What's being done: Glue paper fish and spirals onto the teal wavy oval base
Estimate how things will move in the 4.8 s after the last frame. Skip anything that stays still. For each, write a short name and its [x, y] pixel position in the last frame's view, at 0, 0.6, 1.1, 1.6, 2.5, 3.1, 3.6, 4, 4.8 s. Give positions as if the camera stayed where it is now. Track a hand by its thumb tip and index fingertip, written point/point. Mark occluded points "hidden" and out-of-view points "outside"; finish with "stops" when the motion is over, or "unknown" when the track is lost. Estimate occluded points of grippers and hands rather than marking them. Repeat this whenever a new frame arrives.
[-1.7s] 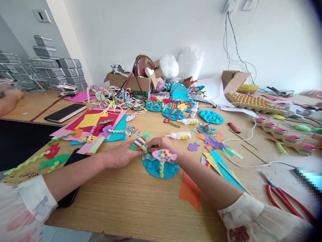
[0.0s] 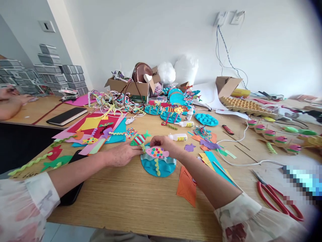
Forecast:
pink dotted paper fish on a spiral: [156, 152] [151, 152] [151, 155] [152, 158] [160, 166] [154, 172] [158, 164] [159, 169] [156, 162]
left hand: [133, 153]/[147, 155] [137, 154]/[146, 155] [138, 157]/[140, 156] [138, 155]/[137, 155] [147, 190]/[155, 182] [147, 189]/[155, 182] [145, 186]/[154, 181] [145, 185]/[154, 181] [146, 181]/[154, 179]
right hand: [152, 150]/[151, 148] [153, 145]/[152, 147] [156, 155]/[154, 151] [157, 158]/[157, 156] [158, 165]/[162, 162] [156, 174]/[153, 177] stops

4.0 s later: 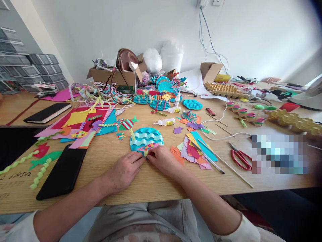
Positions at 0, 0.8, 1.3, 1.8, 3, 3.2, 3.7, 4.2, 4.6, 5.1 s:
pink dotted paper fish on a spiral: [149, 148] [146, 143] [147, 143] [147, 142] [150, 149] [149, 149] [147, 156] [146, 157] [146, 158] [149, 143]
left hand: [139, 166]/[148, 161] [140, 163]/[147, 160] [136, 159]/[147, 157] [139, 159]/[147, 160] [139, 162]/[149, 159] [139, 162]/[149, 158] [142, 162]/[147, 162] [142, 161]/[148, 161] [142, 160]/[146, 163] [138, 161]/[148, 160]

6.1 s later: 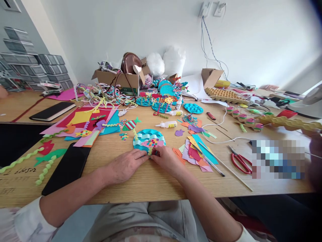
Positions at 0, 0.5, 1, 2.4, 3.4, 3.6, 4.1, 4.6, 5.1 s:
right hand: [152, 156]/[151, 158] [154, 154]/[151, 152] [156, 156]/[152, 155] [173, 163]/[169, 166] [219, 163]/[218, 161] [218, 161]/[217, 160] [185, 138]/[184, 143] [151, 127]/[150, 127] [140, 134]/[136, 131]

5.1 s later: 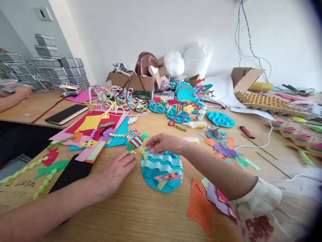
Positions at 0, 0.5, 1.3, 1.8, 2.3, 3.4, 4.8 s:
green striped paper fish on a spiral: [136, 142] [136, 142] [142, 145] [151, 149] [152, 147] [150, 146] [151, 144]
left hand: [122, 172]/[137, 162] [123, 167]/[137, 159] [134, 161]/[152, 160] unknown
right hand: [150, 153]/[145, 149] [145, 153]/[142, 150] [148, 156]/[148, 157] [150, 159]/[154, 159] [150, 157]/[154, 159] [151, 158]/[154, 159] [154, 156]/[152, 155]

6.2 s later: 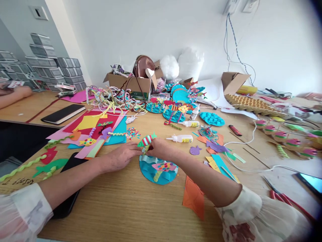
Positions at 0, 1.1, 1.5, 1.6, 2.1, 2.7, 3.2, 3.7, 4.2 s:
white glue bottle with yellow label: [182, 139] [182, 139] [182, 139] [182, 139] [182, 139] [180, 138] [202, 136] [231, 172] [233, 173]
left hand: [133, 153]/[146, 156] [132, 153]/[143, 156] [126, 153]/[135, 155] [124, 153]/[132, 155] [122, 194]/[136, 188] [137, 208]/[152, 204] [144, 216]/[155, 209] [141, 197]/[147, 183] [144, 193]/[150, 181]
right hand: [148, 154]/[148, 154] [155, 152]/[152, 153] [167, 151]/[165, 151] [173, 150]/[171, 150] [194, 150]/[190, 146] [187, 141]/[180, 135] [202, 146]/[203, 140] [228, 177]/[223, 168] [232, 172]/[230, 170]

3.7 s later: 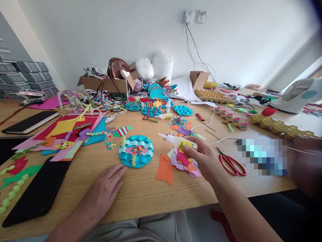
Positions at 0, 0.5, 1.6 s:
white glue bottle with yellow label: [182, 143] [182, 142] [143, 128]
right hand: [180, 146]/[180, 143] [182, 142]/[184, 142] [140, 136]/[142, 131]

